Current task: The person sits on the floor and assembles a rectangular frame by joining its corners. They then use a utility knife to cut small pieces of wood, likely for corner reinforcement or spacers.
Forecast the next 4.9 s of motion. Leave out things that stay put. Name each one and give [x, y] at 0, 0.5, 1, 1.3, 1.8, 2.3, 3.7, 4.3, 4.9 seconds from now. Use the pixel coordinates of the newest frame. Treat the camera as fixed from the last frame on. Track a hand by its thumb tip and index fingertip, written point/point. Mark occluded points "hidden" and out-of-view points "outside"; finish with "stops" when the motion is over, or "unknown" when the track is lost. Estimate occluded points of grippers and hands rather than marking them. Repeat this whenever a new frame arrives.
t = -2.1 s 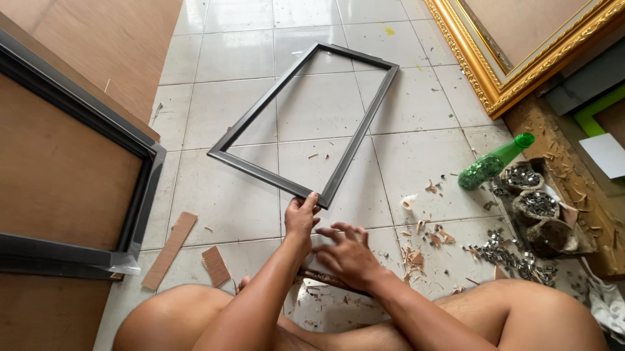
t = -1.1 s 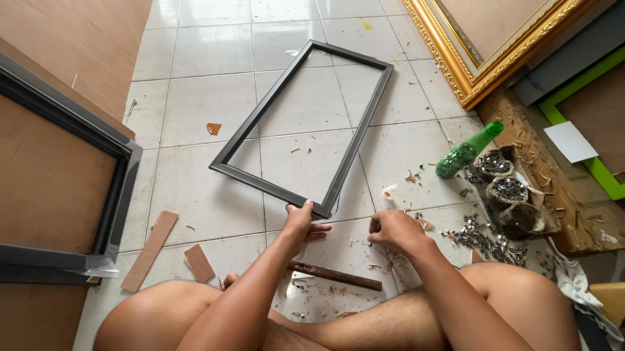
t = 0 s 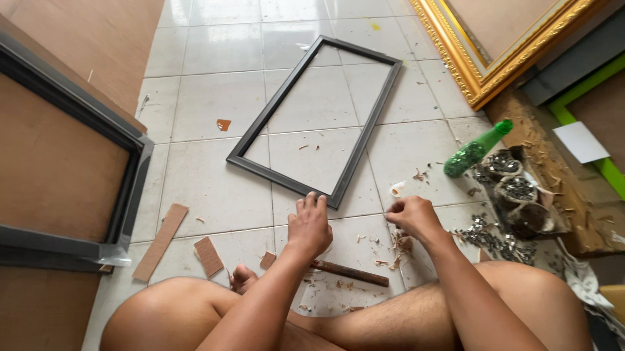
small hammer with wooden handle: [342, 271] [342, 271] [342, 271] [342, 271] [342, 271] [342, 271] [344, 216] stops
left hand: [324, 227]/[322, 201] [315, 234]/[317, 195] [313, 235]/[317, 198] [316, 236]/[317, 198] [316, 237]/[317, 199] [314, 234]/[308, 197] [318, 234]/[327, 207] [319, 234]/[326, 208] [322, 238]/[326, 209]
right hand: [388, 217]/[388, 214] [330, 194]/[327, 187] [327, 197]/[320, 191] [329, 194]/[319, 187] [331, 197]/[326, 169] [327, 221]/[328, 214] [346, 225]/[333, 201] stops

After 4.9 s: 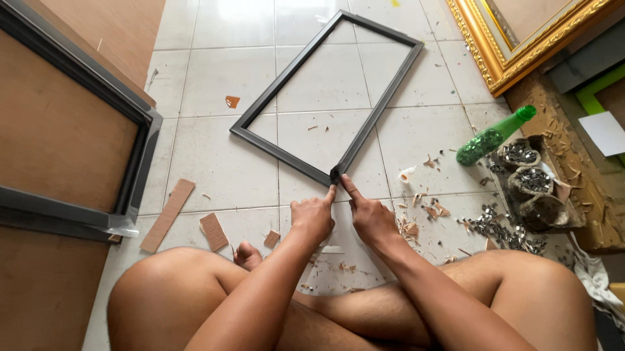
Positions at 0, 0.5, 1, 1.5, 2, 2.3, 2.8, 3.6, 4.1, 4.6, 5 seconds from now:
black rectangular picture frame: [330, 96] [329, 94] [322, 100] [333, 112] [332, 119] [330, 112] [289, 99] [281, 96] [275, 88] [274, 90] [274, 96]
small hammer with wooden handle: [350, 190] [353, 189] [345, 231] [347, 249] stops
left hand: [328, 217]/[333, 189] [329, 214]/[334, 189] [330, 194]/[320, 173] [288, 185]/[295, 177] [258, 173]/[262, 172] [255, 165]/[249, 157] [300, 133]/[292, 139] [320, 154]/[306, 159] [305, 144]/[298, 146] [306, 151]/[298, 153] [312, 164]/[296, 166]
right hand: [353, 201]/[342, 175] [351, 202]/[349, 185] [340, 210]/[358, 235] [376, 167]/[367, 176] [399, 152]/[386, 161] [400, 134]/[392, 137] [362, 144]/[350, 148] [359, 166]/[342, 177] [348, 149]/[335, 168] [308, 227]/[300, 210] [413, 197]/[411, 193]

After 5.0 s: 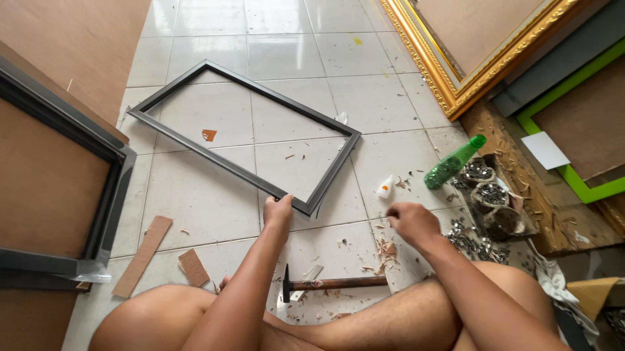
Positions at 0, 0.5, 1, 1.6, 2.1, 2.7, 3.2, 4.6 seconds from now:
small hammer with wooden handle: [332, 284] [332, 284] [332, 284] [332, 284] [332, 284] [332, 284] [320, 282] [329, 223]
left hand: [290, 196]/[274, 198] [347, 257]/[355, 235] [299, 235]/[299, 217] [297, 236]/[296, 210] [298, 237]/[296, 210] [296, 235]/[296, 211] [301, 238]/[299, 225] [303, 243]/[311, 218]
right hand: [388, 221]/[386, 217] [400, 228]/[397, 228] [341, 214]/[345, 214] [315, 208]/[307, 204] [313, 209]/[307, 189] [315, 233]/[313, 230] [332, 286]/[327, 270] [331, 235]/[321, 212]

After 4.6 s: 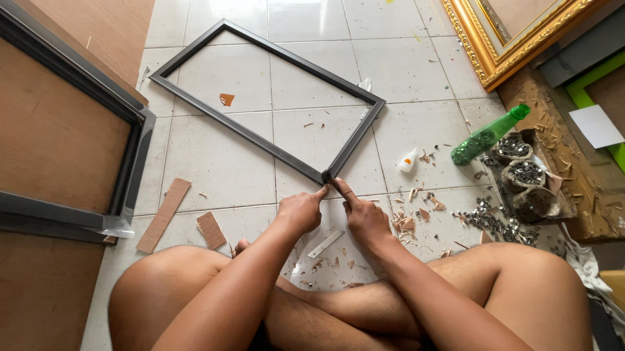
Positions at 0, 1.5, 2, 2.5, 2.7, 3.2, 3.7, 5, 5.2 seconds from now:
black rectangular picture frame: [270, 98] [269, 101] [266, 110] [277, 104] [291, 108] [336, 96] [324, 92] [334, 97] [334, 97]
small hammer with wooden handle: [345, 191] [357, 194] [334, 241] [340, 250] stops
left hand: [317, 211]/[327, 187] [316, 213]/[327, 191] [310, 203]/[306, 182] [269, 186]/[277, 179] [258, 185]/[270, 185] [315, 159]/[303, 170] [295, 157]/[291, 160] [323, 211]/[334, 213] [330, 210]/[340, 205]
right hand: [346, 204]/[337, 180] [355, 202]/[354, 203] [330, 217]/[345, 241] [367, 169]/[361, 176] [369, 166]/[358, 177] [339, 182]/[335, 175] [301, 219]/[299, 204] [340, 184]/[336, 190] [358, 187]/[359, 190]

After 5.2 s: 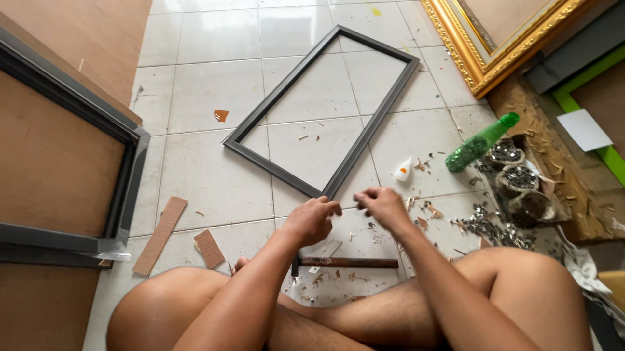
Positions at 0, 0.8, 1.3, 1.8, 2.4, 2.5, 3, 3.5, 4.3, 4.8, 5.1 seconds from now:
small hammer with wooden handle: [344, 262] [344, 262] [344, 262] [344, 262] [344, 262] [344, 262] [330, 251] [353, 216] [354, 207] stops
left hand: [328, 221]/[338, 216] [326, 225]/[339, 200] [308, 235]/[317, 199] [307, 239]/[317, 201] [306, 236]/[316, 200] [308, 233]/[317, 199] [310, 223]/[303, 189] [327, 236]/[325, 205] [326, 238]/[327, 209] stops
right hand: [355, 197]/[356, 200] [419, 210]/[416, 209] [331, 197]/[326, 193] [330, 198]/[323, 176] [331, 199]/[338, 190] [322, 226]/[325, 211] [330, 261]/[333, 253] [353, 222]/[347, 203] [350, 214]/[343, 185] stops

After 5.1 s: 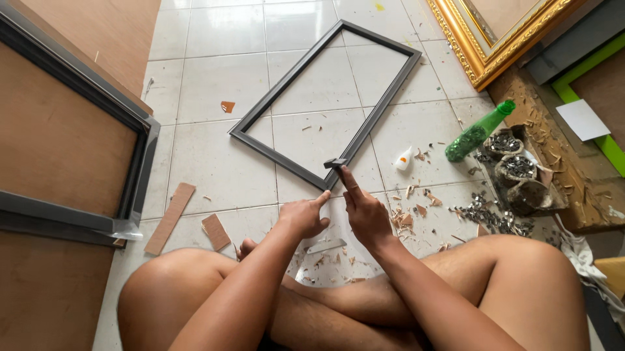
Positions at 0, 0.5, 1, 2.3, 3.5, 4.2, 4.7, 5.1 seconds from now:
black rectangular picture frame: [329, 101] [329, 101] [329, 102] [343, 88] outside outside [328, 38] [292, 31]
small hammer with wooden handle: [351, 185] [346, 194] [334, 225] [346, 243] stops
left hand: [328, 220]/[327, 193] [326, 221]/[327, 193] [316, 202]/[323, 179] [238, 131]/[220, 125] outside outside [313, 223]/[294, 205] [314, 197]/[289, 183]
right hand: [347, 195]/[343, 168] [346, 203]/[337, 180] [336, 197]/[342, 228] [410, 88]/[397, 93] outside outside outside [354, 47]/[359, 50]

